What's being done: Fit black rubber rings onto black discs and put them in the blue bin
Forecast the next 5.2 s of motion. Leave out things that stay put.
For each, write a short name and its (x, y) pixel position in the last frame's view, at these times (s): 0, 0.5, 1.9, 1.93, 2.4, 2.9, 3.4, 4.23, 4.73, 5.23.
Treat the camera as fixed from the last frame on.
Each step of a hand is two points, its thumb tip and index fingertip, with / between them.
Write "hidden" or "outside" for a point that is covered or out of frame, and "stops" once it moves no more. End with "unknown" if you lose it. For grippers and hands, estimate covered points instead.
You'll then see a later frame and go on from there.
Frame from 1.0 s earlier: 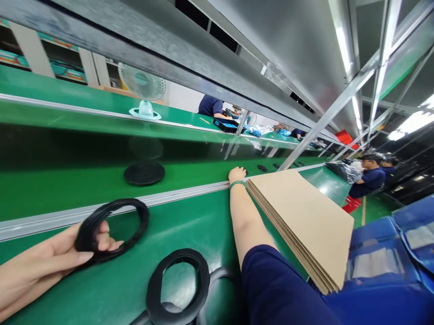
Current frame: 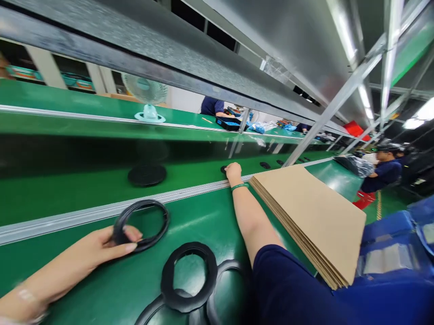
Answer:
black rubber ring: (142, 225) (118, 230) (127, 226) (127, 226) (128, 225) (128, 230) (120, 232) (195, 172) (190, 172) (190, 172)
black plastic disc: (226, 170) (116, 227) (129, 226) (130, 225) (130, 224) (129, 229) (121, 232) (195, 172) (190, 172) (190, 172)
black rubber ring: (189, 276) (189, 276) (189, 276) (189, 276) (189, 276) (189, 276) (189, 276) (189, 276) (143, 223) (144, 217)
left hand: (141, 243)/(137, 236) (140, 247)/(135, 234) (140, 246)/(134, 219) (140, 246)/(134, 220) (140, 244)/(133, 214) (136, 231)/(135, 212) (132, 228)/(131, 214) (148, 254)/(156, 248) (136, 226)/(142, 226) (134, 232)/(136, 222)
right hand: (226, 167)/(226, 169) (146, 210)/(143, 211) (143, 223)/(136, 224) (143, 223)/(135, 223) (152, 207)/(148, 195) (149, 211)/(155, 208) (134, 233)/(142, 208) (190, 182)/(193, 171) (185, 184)/(183, 176) (185, 184)/(184, 177)

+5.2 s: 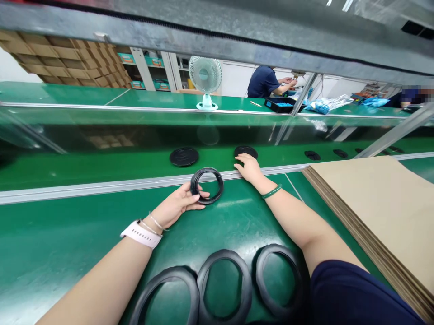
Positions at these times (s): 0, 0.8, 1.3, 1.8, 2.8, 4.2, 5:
black rubber ring: (207, 186) (210, 195) (212, 200) (211, 198) (206, 191) (207, 190) (207, 194)
black plastic disc: (312, 155) (314, 153) (298, 153) (279, 152) (203, 189) (205, 188) (202, 192)
right hand: (234, 165)/(234, 158) (294, 151)/(294, 151) (286, 151)/(284, 152) (275, 153)/(277, 153) (209, 192)/(207, 191) (217, 181)/(214, 173) (212, 185)/(215, 183)

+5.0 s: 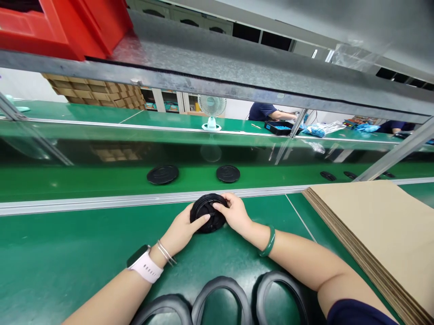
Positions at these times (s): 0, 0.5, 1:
black rubber ring: (209, 213) (209, 213) (215, 204)
black plastic disc: (209, 213) (209, 213) (215, 204)
right hand: (215, 204)/(217, 202) (211, 206)/(214, 201) (217, 199)/(223, 190)

